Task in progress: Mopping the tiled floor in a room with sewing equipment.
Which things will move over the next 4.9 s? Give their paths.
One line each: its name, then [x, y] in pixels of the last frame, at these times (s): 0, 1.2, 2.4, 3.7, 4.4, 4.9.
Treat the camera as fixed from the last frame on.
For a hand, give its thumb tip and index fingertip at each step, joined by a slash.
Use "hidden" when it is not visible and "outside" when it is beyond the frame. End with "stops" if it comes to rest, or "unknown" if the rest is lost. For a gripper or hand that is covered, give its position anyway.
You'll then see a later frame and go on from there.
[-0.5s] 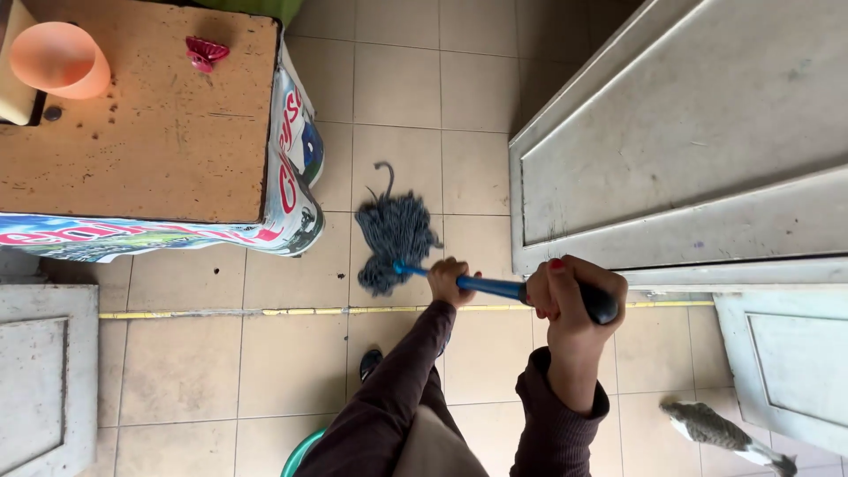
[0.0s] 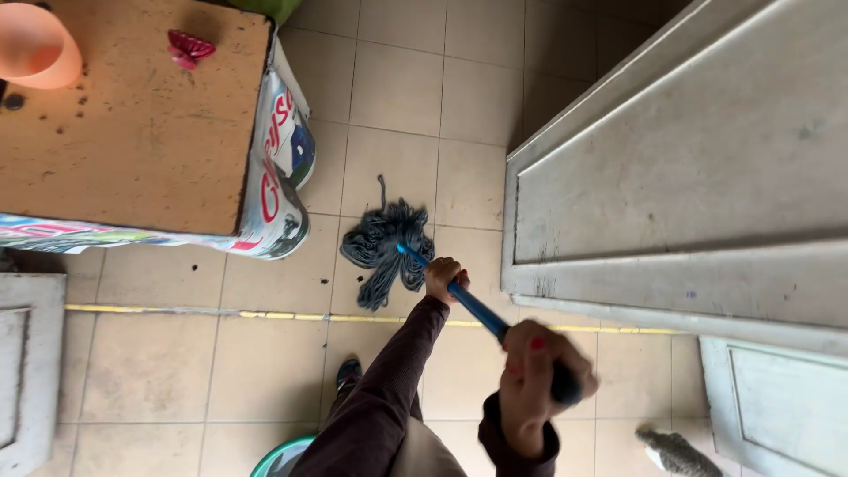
string mop with blue handle: [408, 253] [445, 305] [491, 158] [520, 194] [542, 114] [541, 114]
left hand: [464, 271]/[453, 280] [507, 312]/[491, 318] [492, 241]/[488, 228] [501, 257]/[496, 256] [531, 198]/[519, 193] [534, 182]/[524, 173]
right hand: [541, 342]/[540, 350] [625, 377]/[623, 384] [527, 274]/[522, 298] [515, 347]/[522, 361] [562, 198]/[566, 218] [571, 148]/[567, 164]

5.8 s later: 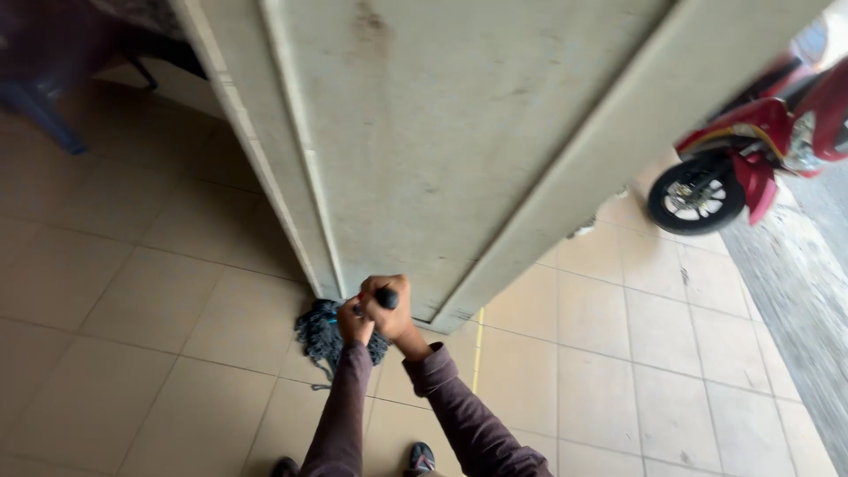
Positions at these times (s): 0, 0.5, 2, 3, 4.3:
string mop with blue handle: [339, 318] [310, 324] [247, 218] [246, 210] [238, 186]
left hand: [373, 301]/[367, 304] [362, 292]/[356, 294] [307, 265]/[311, 269] [254, 278]/[254, 275] [215, 259]/[219, 254]
right hand: [367, 299]/[370, 302] [329, 253]/[330, 261] [269, 185]/[268, 196] [135, 181]/[131, 190] [103, 145]/[99, 152]

